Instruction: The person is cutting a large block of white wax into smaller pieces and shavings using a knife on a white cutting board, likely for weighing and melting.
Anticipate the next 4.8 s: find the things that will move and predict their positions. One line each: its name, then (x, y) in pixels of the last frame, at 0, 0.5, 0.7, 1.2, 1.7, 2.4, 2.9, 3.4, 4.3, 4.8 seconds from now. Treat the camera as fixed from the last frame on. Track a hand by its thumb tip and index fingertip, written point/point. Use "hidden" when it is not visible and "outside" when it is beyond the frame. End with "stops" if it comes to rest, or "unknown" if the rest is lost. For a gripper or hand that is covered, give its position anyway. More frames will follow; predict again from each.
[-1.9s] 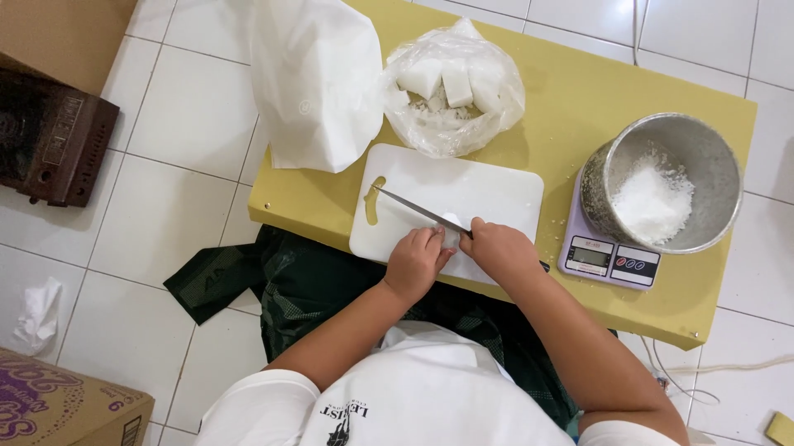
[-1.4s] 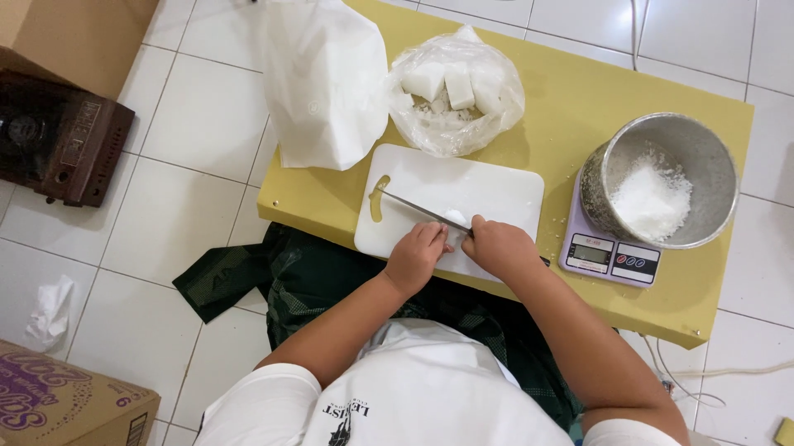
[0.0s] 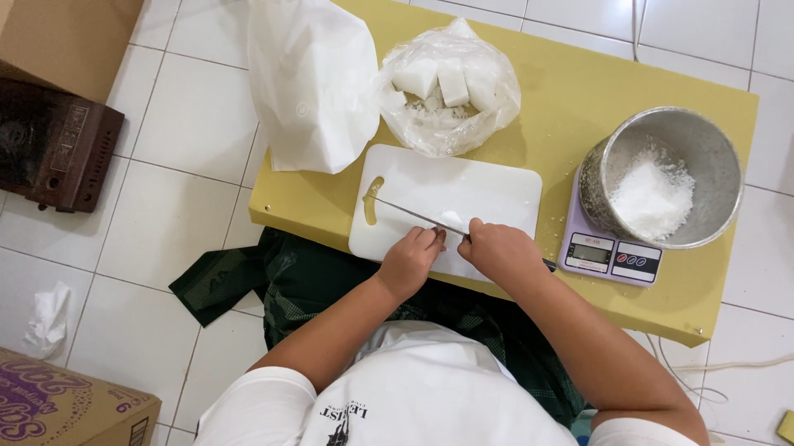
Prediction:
right hand: (492, 252)/(490, 252) (477, 245)/(482, 244) (474, 243)/(481, 241) (464, 244)/(477, 241) (474, 244)/(481, 240) (489, 251)/(487, 249) (501, 248)/(483, 239) (471, 243)/(471, 231) (474, 245)/(479, 239) (475, 247)/(470, 235)

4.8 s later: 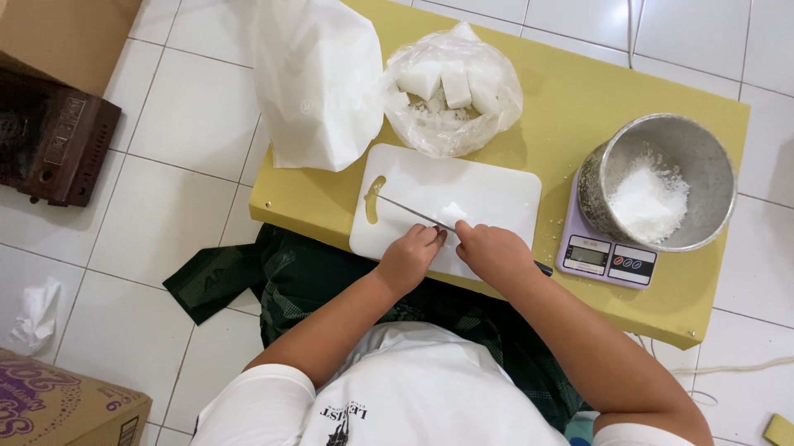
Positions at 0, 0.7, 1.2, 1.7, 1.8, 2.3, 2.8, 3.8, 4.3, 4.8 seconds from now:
left hand: (441, 242)/(440, 244) (440, 239)/(438, 242) (445, 244)/(431, 224) (444, 245)/(445, 230) (443, 244)/(445, 230) stops
right hand: (474, 247)/(470, 235) (460, 241)/(463, 233) (467, 244)/(472, 240) (479, 255)/(477, 247) (481, 254)/(479, 248) (488, 249)/(477, 239) (477, 239)/(475, 233) (482, 249)/(474, 238) (464, 240)/(467, 235) (487, 253)/(482, 245)

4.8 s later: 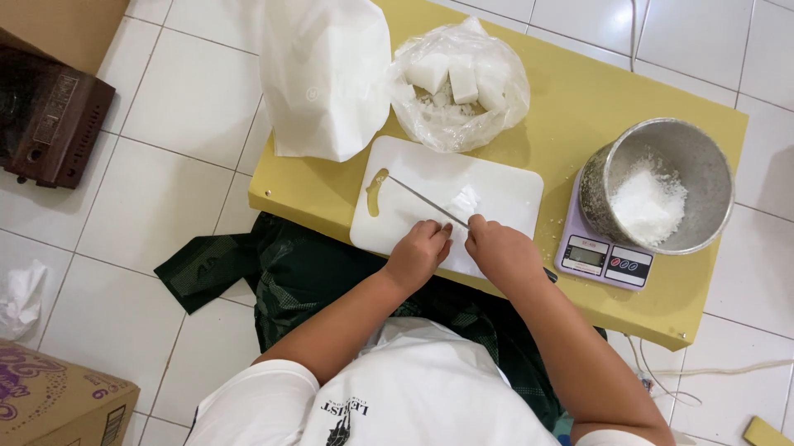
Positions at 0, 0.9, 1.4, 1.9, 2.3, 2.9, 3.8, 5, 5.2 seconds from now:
right hand: (489, 251)/(484, 242) (478, 246)/(474, 237) (466, 237)/(470, 234) (475, 248)/(479, 246) (484, 254)/(481, 254) (470, 246)/(477, 247) (462, 239)/(471, 236) (472, 248)/(476, 245) (466, 244)/(473, 241)

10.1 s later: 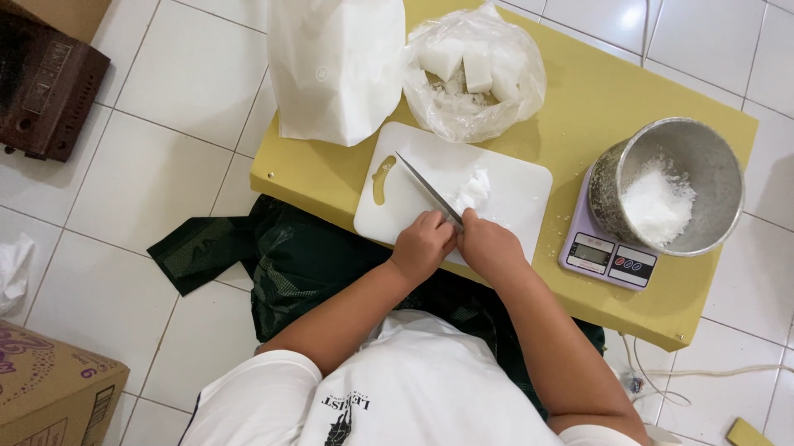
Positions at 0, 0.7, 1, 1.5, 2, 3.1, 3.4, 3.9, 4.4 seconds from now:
right hand: (465, 236)/(472, 235) (475, 248)/(480, 241) (482, 253)/(481, 246) (474, 243)/(473, 236) (468, 235)/(475, 235) (464, 235)/(470, 233) (462, 234)/(470, 233) (479, 244)/(483, 241) (479, 239)/(476, 230)

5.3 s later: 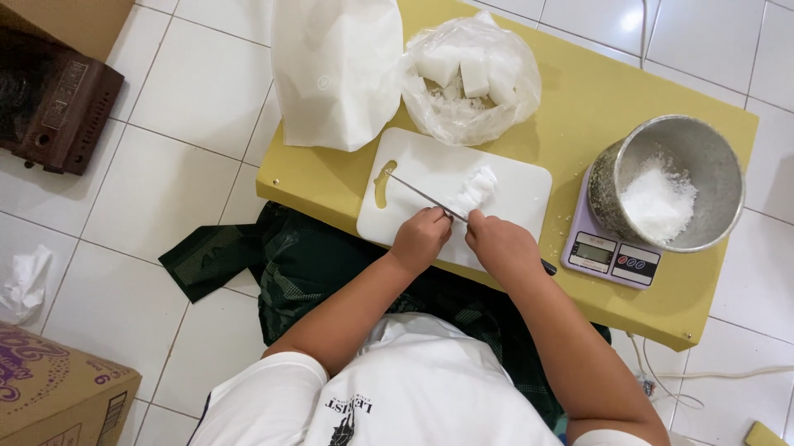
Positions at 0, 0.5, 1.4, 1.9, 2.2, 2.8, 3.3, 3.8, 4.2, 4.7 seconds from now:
kitchen knife with black handle: (459, 217) (455, 214) (534, 203) (533, 207) (522, 211) (495, 205) (485, 202) (479, 205) stops
small white wax block: (450, 214) (451, 214) (468, 196) (474, 197) (467, 221) stops
left hand: (447, 223)/(439, 235) (448, 222)/(440, 234) (472, 230)/(453, 188) (493, 204)/(496, 193) (473, 235)/(482, 232) (461, 168)/(453, 168) (449, 169)/(455, 161) (442, 175)/(454, 164) (439, 178)/(456, 166) (439, 181)/(457, 166)
right hand: (483, 241)/(482, 236) (472, 235)/(475, 231) (544, 225)/(547, 231) (539, 231)/(543, 234) (527, 230)/(531, 231) (513, 219)/(509, 208) (502, 199)/(520, 212) (520, 217)/(511, 206) (516, 222)/(506, 211) (521, 229)/(507, 207)

